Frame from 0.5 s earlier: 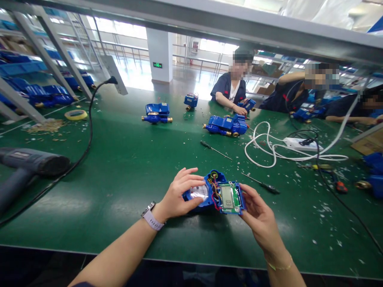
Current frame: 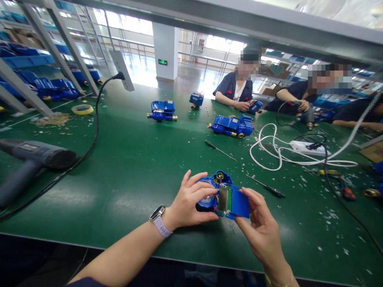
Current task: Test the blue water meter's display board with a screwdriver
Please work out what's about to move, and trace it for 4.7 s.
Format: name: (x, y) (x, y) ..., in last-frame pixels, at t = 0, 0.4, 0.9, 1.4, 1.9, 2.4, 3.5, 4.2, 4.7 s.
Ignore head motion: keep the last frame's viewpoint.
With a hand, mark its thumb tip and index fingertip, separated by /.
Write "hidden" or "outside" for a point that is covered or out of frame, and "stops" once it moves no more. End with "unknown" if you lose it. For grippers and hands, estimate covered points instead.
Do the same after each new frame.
blue water meter body: (212, 194) (212, 192) (217, 191) (214, 192) (213, 191) (216, 198) (218, 182) (214, 187) (214, 187)
LCD display board in blue holder: (232, 203) (231, 199) (203, 184) (199, 184) (202, 183) (227, 228) (225, 208) (226, 209) (232, 210)
left hand: (221, 221)/(217, 193) (216, 208)/(216, 192) (200, 204)/(205, 181) (193, 194)/(204, 177) (196, 197)/(205, 177) (223, 245)/(232, 221) (206, 197)/(216, 186) (214, 205)/(216, 201) (221, 214)/(221, 211)
right hand: (236, 211)/(242, 191) (234, 211)/(246, 192) (191, 237)/(206, 188) (210, 217)/(205, 200) (221, 213)/(216, 203) (236, 247)/(240, 216) (236, 216)/(235, 203) (238, 219)/(238, 205) (224, 224)/(242, 203)

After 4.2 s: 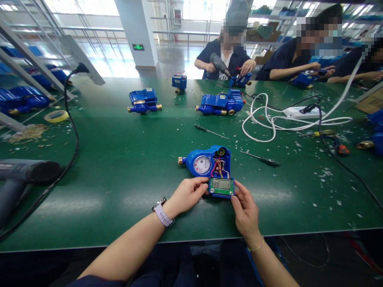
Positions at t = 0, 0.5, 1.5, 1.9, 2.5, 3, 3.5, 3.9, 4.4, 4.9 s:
LCD display board in blue holder: (221, 187) (227, 187) (225, 191) (231, 202) (231, 205) (229, 205) (229, 202) (225, 201) (220, 190) (216, 184)
left hand: (208, 186)/(211, 182) (215, 193)/(217, 190) (213, 199)/(216, 180) (215, 204)/(219, 188) (214, 205)/(215, 189) (212, 204)/(214, 193) (214, 204)/(209, 198) (220, 218)/(217, 196) (216, 198)/(212, 191) (210, 189)/(209, 180)
right hand: (233, 194)/(233, 182) (220, 202)/(236, 179) (224, 201)/(235, 186) (236, 211)/(242, 195) (233, 214)/(241, 196) (233, 212)/(238, 196) (239, 206)/(238, 191) (237, 203)/(232, 191) (297, 192)/(306, 182) (343, 184)/(344, 187)

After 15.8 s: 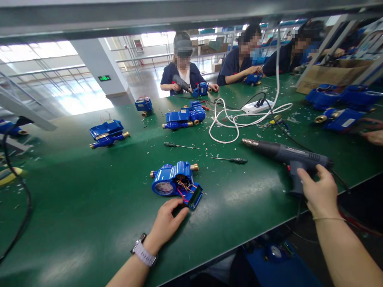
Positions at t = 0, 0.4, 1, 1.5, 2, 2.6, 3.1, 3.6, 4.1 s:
LCD display board in blue holder: (193, 197) (194, 197) (194, 195) (197, 209) (198, 217) (195, 221) (189, 211) stops
dark-handled screwdriver: (232, 160) (229, 160) (197, 203) (195, 219) (199, 231) (196, 231) (219, 223) (215, 223) hidden
left hand: (187, 208)/(187, 205) (187, 209)/(188, 205) (191, 207)/(190, 214) (189, 217)/(195, 210) (189, 223)/(198, 209) (196, 249)/(198, 204) (192, 235)/(193, 197) (191, 235)/(194, 196) (192, 240)/(194, 199)
right hand: (293, 166)/(301, 161) (228, 161)/(230, 159) (192, 207)/(199, 183) (194, 222)/(200, 190) (200, 230)/(201, 198) (201, 235)/(196, 202) (233, 233)/(222, 225) (228, 236)/(217, 228) unknown

